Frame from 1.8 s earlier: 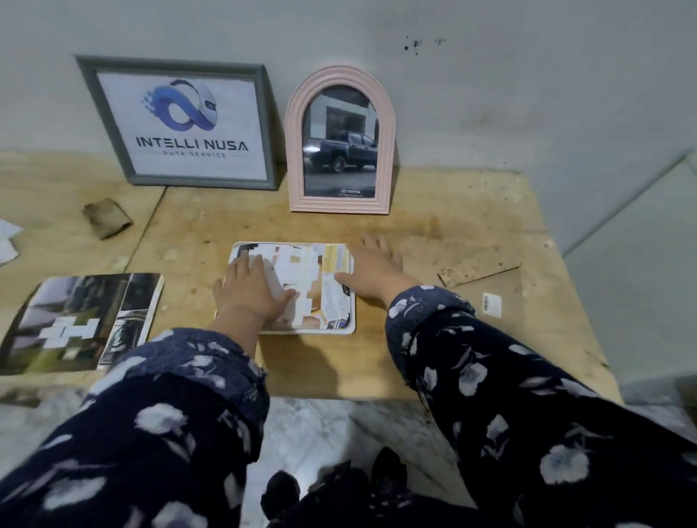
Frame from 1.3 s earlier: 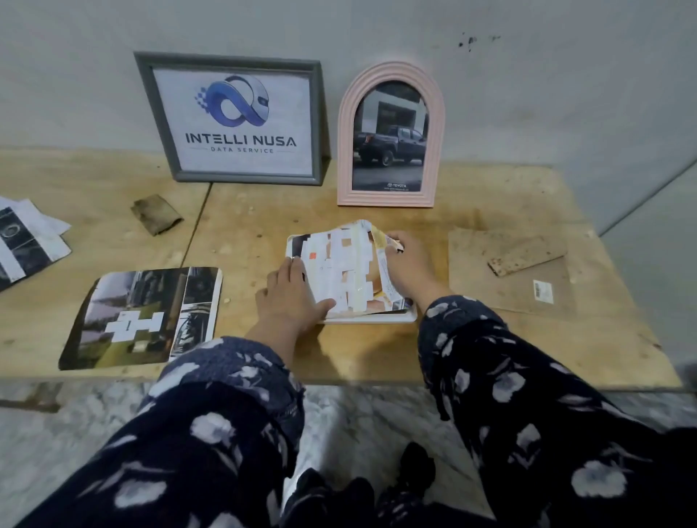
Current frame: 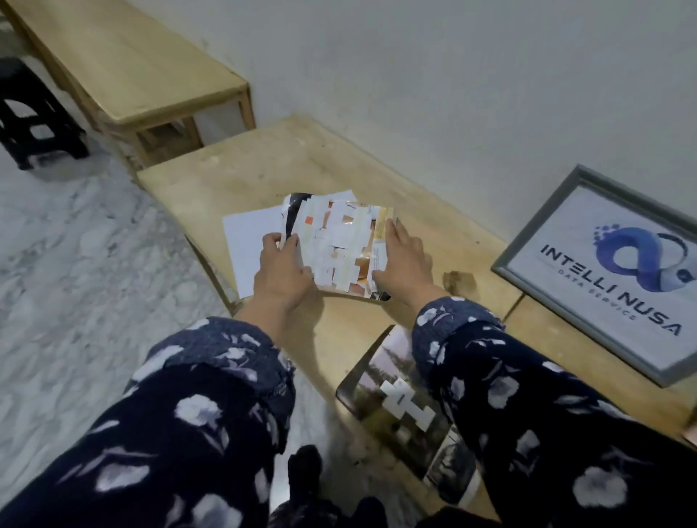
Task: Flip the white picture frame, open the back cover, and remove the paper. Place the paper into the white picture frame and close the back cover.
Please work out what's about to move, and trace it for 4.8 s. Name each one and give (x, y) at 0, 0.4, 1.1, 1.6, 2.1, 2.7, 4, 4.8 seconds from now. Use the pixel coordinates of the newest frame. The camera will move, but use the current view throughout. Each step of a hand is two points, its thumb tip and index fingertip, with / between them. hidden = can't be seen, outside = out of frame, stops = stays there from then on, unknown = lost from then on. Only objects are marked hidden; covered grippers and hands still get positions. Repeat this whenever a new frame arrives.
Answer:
white and orange patched paper: (338, 246) (329, 259) (331, 236) stops
dark car brochure paper: (412, 409) (412, 409) (405, 394) (414, 412) (510, 427) outside outside outside
left hand: (303, 267)/(294, 241) (295, 264)/(290, 247) (348, 324)/(346, 299) (360, 403)/(361, 364) (434, 392)/(450, 369) outside/(603, 491) outside outside
right hand: (381, 268)/(391, 217) (351, 257)/(357, 239) (422, 359)/(434, 335) (451, 459)/(491, 450) (563, 496)/(606, 480) outside outside outside

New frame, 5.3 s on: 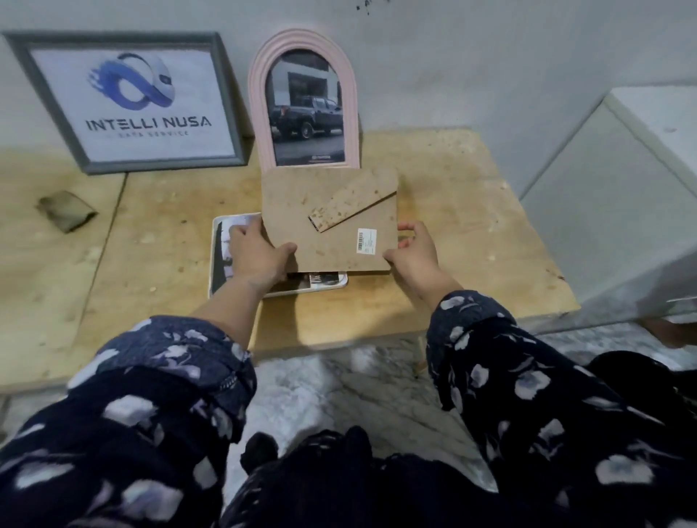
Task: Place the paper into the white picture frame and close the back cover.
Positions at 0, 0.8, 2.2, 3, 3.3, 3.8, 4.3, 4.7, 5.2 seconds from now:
brown back cover with stand: (330, 220) (281, 242) (283, 256) (284, 257) (285, 260) (282, 260) (281, 263) (284, 261) (286, 259)
left hand: (294, 243)/(267, 218) (236, 282)/(210, 249) (259, 289)/(241, 236) (280, 252)/(257, 229) (282, 248)/(261, 226) (283, 251)/(267, 221) (273, 249)/(257, 213) (243, 268)/(233, 235) (236, 271)/(233, 230)
right hand: (386, 255)/(397, 230) (336, 268)/(343, 244) (332, 275)/(322, 221) (312, 286)/(321, 224) (320, 272)/(319, 234) (282, 296)/(294, 236) (287, 299)/(298, 231) (285, 300)/(300, 235) (284, 300)/(295, 232)

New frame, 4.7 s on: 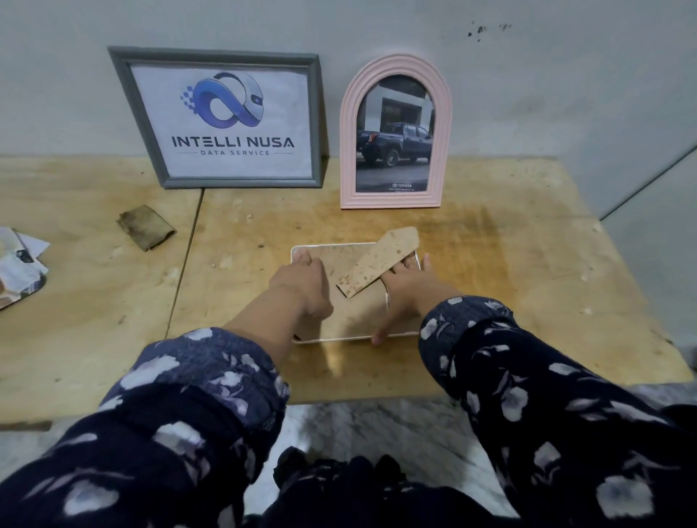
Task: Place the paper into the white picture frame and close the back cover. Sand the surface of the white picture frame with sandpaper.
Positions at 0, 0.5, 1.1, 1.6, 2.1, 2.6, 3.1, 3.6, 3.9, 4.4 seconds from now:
dark car brochure paper: hidden hidden hidden hidden (262, 215) (252, 270) (254, 277) (251, 285) stops
white picture frame: (357, 292) (357, 292) (358, 287) (351, 274) (291, 206) (274, 270) (271, 280) (266, 281) stops
brown back cover with stand: (357, 291) (359, 290) (357, 290) (346, 271) hidden hidden hidden hidden hidden hidden
left hand: (325, 302)/(313, 263) (317, 303)/(313, 258) (327, 309)/(312, 264) (257, 243)/(254, 244) (231, 232)/(254, 243) (222, 263)/(230, 269) (224, 267)/(227, 270) (156, 285)/(136, 262) (162, 309)/(125, 262) (163, 310)/(126, 261)
right hand: (370, 342)/(379, 266) (368, 341)/(375, 264) (392, 279)/(357, 245) (383, 263)/(360, 235) (318, 243)/(304, 250) (342, 246)/(311, 267) (323, 244)/(332, 278) (220, 258)/(226, 249) (170, 245)/(163, 239) (143, 236)/(147, 238)

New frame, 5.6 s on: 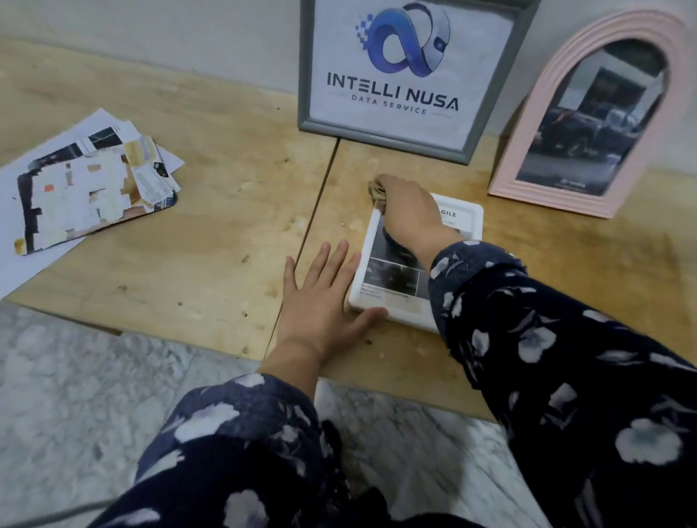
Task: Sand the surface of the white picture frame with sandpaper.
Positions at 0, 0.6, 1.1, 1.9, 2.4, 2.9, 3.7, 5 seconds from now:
folded brown sandpaper: (378, 193) (371, 269) (416, 182) (384, 283) (409, 203) (401, 275) (433, 222) (447, 252)
left hand: (383, 304)/(358, 243) (384, 310)/(339, 234) (384, 308)/(362, 244) stops
right hand: (397, 208)/(380, 183) (375, 299)/(363, 258) (421, 197)/(407, 186) (392, 294)/(376, 269) (425, 219)/(409, 188) (423, 286)/(411, 261) (453, 240)/(434, 210) (470, 269)/(449, 249)

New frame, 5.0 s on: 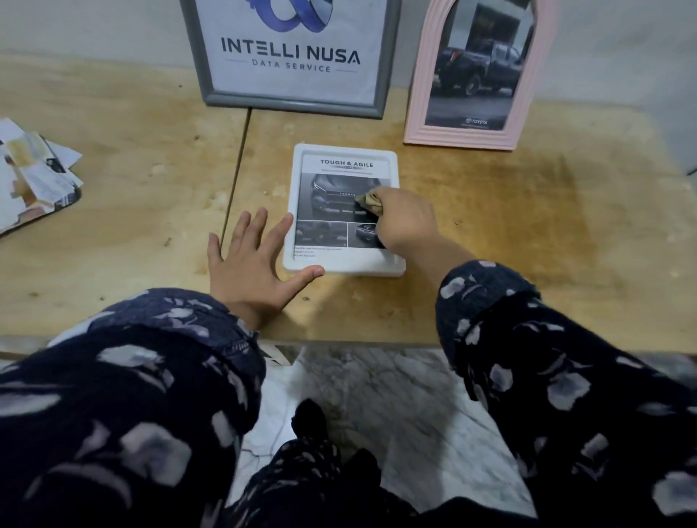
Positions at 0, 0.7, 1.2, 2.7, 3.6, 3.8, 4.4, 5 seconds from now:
folded brown sandpaper: (370, 202) (354, 152) (334, 163) (390, 273) (333, 163) (308, 143) (303, 219) (396, 212)
left hand: (321, 265)/(289, 212) (321, 267)/(293, 211) (322, 265)/(292, 211) (300, 239)/(296, 214) (312, 266)/(275, 212) (312, 264)/(280, 214) (311, 263)/(273, 210) (292, 225)/(275, 207)
right hand: (392, 214)/(372, 200) (362, 169)/(338, 140) (338, 175)/(325, 144) (384, 298)/(391, 257) (324, 173)/(312, 168) (307, 153)/(293, 133) (307, 221)/(282, 207) (408, 213)/(395, 197)

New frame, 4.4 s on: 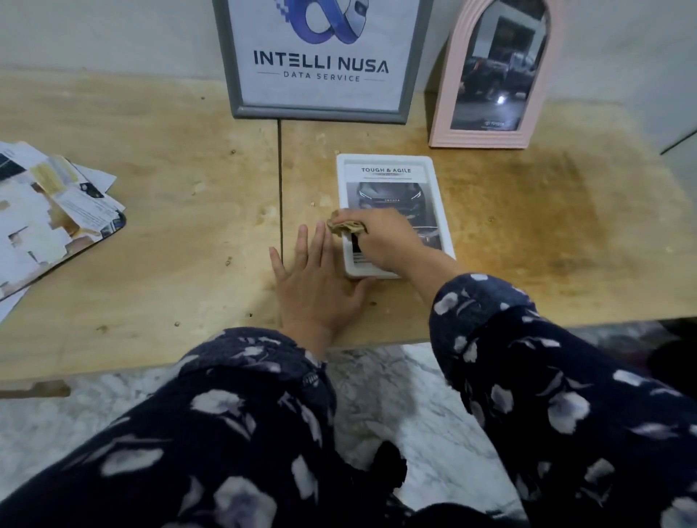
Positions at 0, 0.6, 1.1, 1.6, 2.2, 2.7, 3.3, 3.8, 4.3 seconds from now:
dark car brochure paper: (393, 207) (393, 207) (349, 190) (73, 149) (25, 92) (246, 36) (502, 47) (602, 50) (649, 70)
white picture frame: (393, 214) (393, 214) (351, 193) (75, 154) (26, 97) (246, 36) (505, 49) (602, 50) (650, 71)
folded brown sandpaper: (345, 226) (435, 215) (387, 190) (216, 118) (176, 145) (185, 146) (185, 146) (185, 146) hidden
left hand: (374, 270)/(326, 221) (353, 236)/(325, 219) (292, 195)/(291, 201) outside outside (179, 22)/(193, 61) (474, 23)/(461, 72) outside/(612, 31) (632, 22)/(662, 52)
right hand: (361, 230)/(331, 218) (456, 216)/(445, 202) (411, 180)/(396, 177) (214, 97)/(206, 97) (142, 93)/(128, 102) (305, 32)/(294, 20) (563, 45)/(549, 28) (673, 57)/(661, 32) outside

